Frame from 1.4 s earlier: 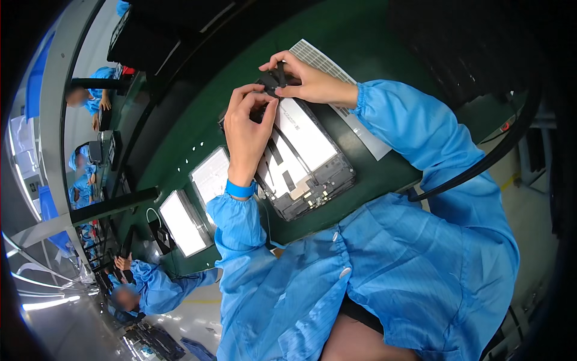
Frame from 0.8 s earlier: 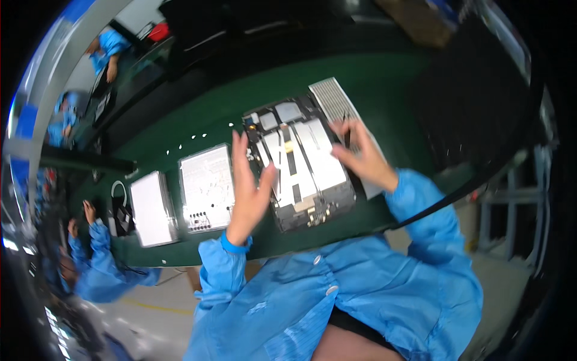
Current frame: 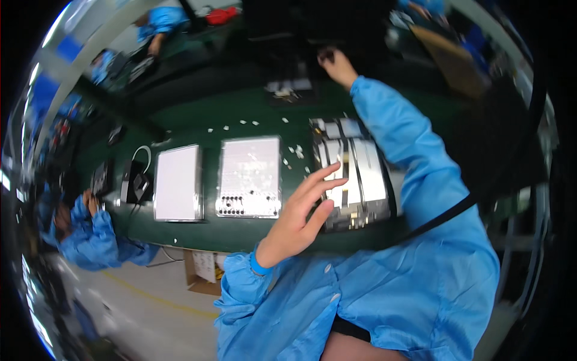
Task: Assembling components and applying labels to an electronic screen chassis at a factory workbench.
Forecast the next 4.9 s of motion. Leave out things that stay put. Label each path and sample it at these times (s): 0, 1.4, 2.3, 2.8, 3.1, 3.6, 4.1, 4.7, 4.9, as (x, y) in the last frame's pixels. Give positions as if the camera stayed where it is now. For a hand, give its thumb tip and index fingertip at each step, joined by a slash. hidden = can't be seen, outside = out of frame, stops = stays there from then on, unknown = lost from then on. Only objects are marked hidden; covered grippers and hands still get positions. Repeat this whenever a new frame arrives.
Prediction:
black tweezers: (326, 56) (396, 124) (342, 105) (410, 151) (405, 155) (405, 124) (364, 108) (393, 101) (353, 128)
left hand: (332, 201)/(344, 179) (335, 151)/(340, 137) (315, 144)/(322, 132) (392, 187)/(390, 175) (386, 186)/(387, 177) (379, 175)/(382, 167) (337, 139)/(339, 129) (321, 138)/(329, 120) (231, 193)/(230, 185)
right hand: (317, 61)/(321, 50) (395, 120)/(388, 122) (332, 107)/(335, 111) (405, 150)/(403, 150) (400, 154)/(398, 155) (401, 120)/(394, 124) (357, 104)/(358, 114) (381, 100)/(371, 93) (326, 134)/(318, 127)

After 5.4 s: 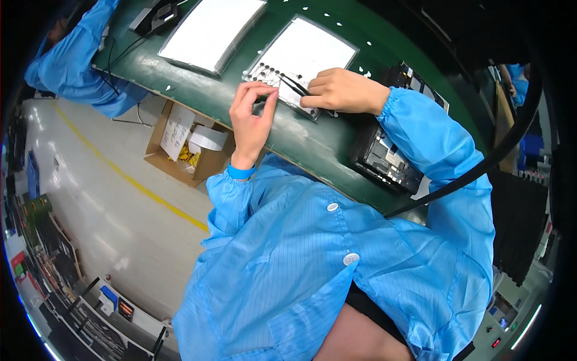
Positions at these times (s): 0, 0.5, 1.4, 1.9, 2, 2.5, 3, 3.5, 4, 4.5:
black tweezers: (296, 87) (339, 50) (348, 41) (464, 101) (467, 109) (438, 105) (439, 105) (435, 106) (448, 142) (422, 38)
black and silver screen chassis: (397, 131) (397, 131) (397, 131) (397, 131) (397, 131) (397, 131) (397, 131) (397, 131) (410, 124) (397, 31)
small round black component: hidden (305, 74) (320, 59) (446, 83) (449, 93) (426, 100) (422, 102) hidden hidden hidden
left hand: (275, 94)/(273, 90) (296, 82)/(293, 74) (308, 70)/(309, 58) (444, 87)/(446, 82) (446, 92)/(449, 88) (422, 106)/(420, 100) (420, 108)/(419, 102) (421, 107)/(421, 101) (405, 125)/(393, 68) (373, 132)/(376, 95)
right hand: (319, 103)/(311, 99) (317, 67)/(330, 59) (328, 46)/(340, 41) (454, 89)/(453, 88) (459, 98)/(459, 98) (429, 99)/(435, 99) (422, 105)/(433, 97) (419, 105)/(429, 100) (426, 142)/(440, 140) (414, 31)/(423, 31)

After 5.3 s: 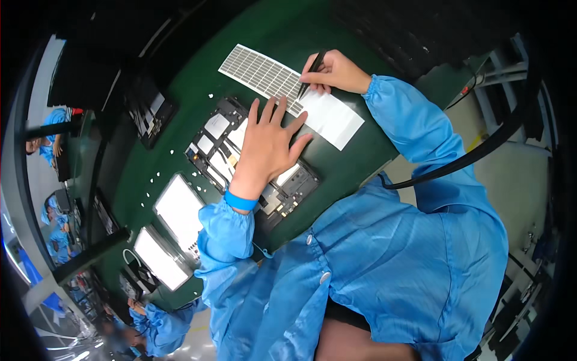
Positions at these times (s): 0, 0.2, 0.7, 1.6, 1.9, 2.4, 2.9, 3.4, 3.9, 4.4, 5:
black tweezers: (311, 73) (313, 75) (282, 63) (211, 83) (306, 59) (309, 76) (228, 80) (228, 82) (201, 124) (186, 224) (174, 206)
left hand: (307, 134)/(303, 114) (311, 134)/(310, 113) (242, 159)/(236, 143) (215, 160)/(210, 146) (281, 134)/(280, 117) (306, 127)/(306, 112) (217, 139)/(219, 130) (226, 136)/(227, 120) (236, 210)/(229, 200) (212, 245)/(209, 246) (195, 227)/(189, 229)
right hand: (302, 76)/(304, 78) (303, 81)/(306, 83) (281, 56)/(276, 63) (200, 103)/(202, 101) (299, 62)/(298, 65) (304, 82)/(304, 81) (216, 88)/(225, 90) (218, 92)/(226, 93) (199, 124)/(195, 129) (199, 227)/(190, 229) (183, 224)/(177, 217)

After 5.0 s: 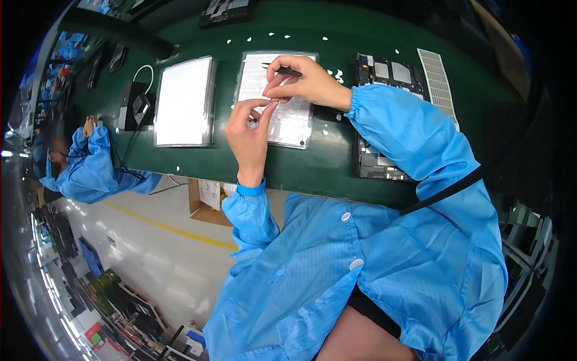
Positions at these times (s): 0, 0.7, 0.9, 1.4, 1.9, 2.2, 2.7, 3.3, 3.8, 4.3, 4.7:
black tweezers: (284, 70) (296, 51) (361, 25) (442, 69) (419, 75) (422, 79) (419, 71) (441, 107) (440, 53) (430, 6) (457, 118)
black and silver screen chassis: (389, 117) (389, 117) (389, 117) (389, 117) (389, 117) (389, 117) (389, 117) (403, 126) (365, 29) (350, 2) (350, 2)
small round black component: (272, 100) (277, 70) (321, 38) (414, 68) (405, 79) (403, 80) (402, 81) hidden hidden hidden hidden
left hand: (274, 107)/(268, 102) (280, 79)/(268, 67) (321, 47)/(311, 32) (410, 71)/(409, 65) (402, 86)/(398, 81) (402, 88)/(398, 83) (403, 86)/(400, 81) (401, 84)/(400, 60) (345, 95)/(315, 64) (398, 139)/(410, 132) (425, 147)/(434, 138)
right hand: (271, 93)/(271, 82) (278, 65)/(282, 57) (335, 32)/(338, 21) (422, 72)/(426, 65) (405, 76)/(412, 66) (406, 84)/(414, 71) (403, 82)/(411, 66) (423, 112)/(433, 104) (388, 22)/(399, 14) (420, 3)/(404, 0) (454, 116)/(448, 113)

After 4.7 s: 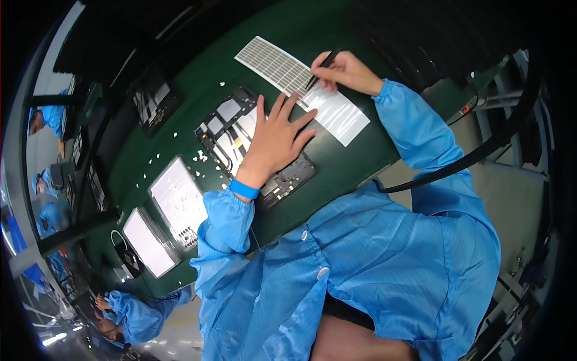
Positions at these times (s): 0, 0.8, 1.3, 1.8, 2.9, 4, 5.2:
black tweezers: (322, 69) (306, 54) (219, 89) (247, 44) (319, 20) (317, 38) (335, 44)
white label sheet: (304, 88) (304, 88) (304, 88) (304, 88) (308, 81) (296, 89) (318, 102)
left hand: (312, 131)/(316, 111) (285, 138)/(286, 112) (218, 142)/(207, 131) (218, 141)/(216, 128) (255, 43)/(266, 35) (255, 65)/(260, 75) (310, 113)/(320, 94)
right hand: (316, 72)/(312, 73) (299, 57)/(293, 60) (211, 99)/(218, 97) (237, 55)/(232, 54) (289, 52)/(298, 31) (287, 49)/(304, 43) (322, 50)/(318, 56)

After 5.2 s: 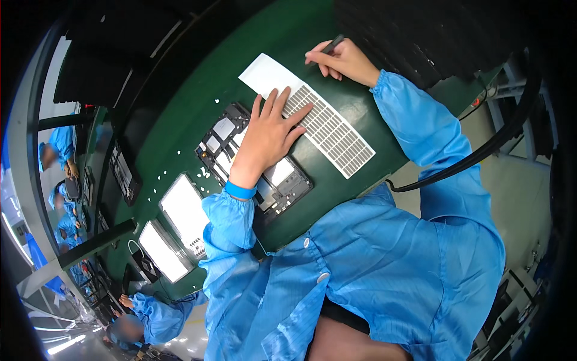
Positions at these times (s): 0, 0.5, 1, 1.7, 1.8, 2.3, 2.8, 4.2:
black tweezers: (326, 50) (316, 62) (243, 71) (233, 76) (234, 61) (198, 235) (181, 219) (182, 199)
small round black component: hidden hidden hidden hidden hidden hidden (196, 238) (201, 225)
left hand: (304, 127)/(313, 106) (305, 126)/(312, 105) (250, 140)/(248, 132) (240, 136)/(233, 122) (243, 133)/(239, 118) (248, 232)/(241, 225) (201, 248)/(196, 245) (205, 229)/(201, 229)
right hand: (312, 58)/(310, 64) (309, 66)/(309, 68) (234, 77)/(238, 80) (225, 86)/(227, 87) (225, 72)/(222, 72) (210, 230)/(203, 238) (196, 231)/(186, 227) (189, 219)/(181, 209)

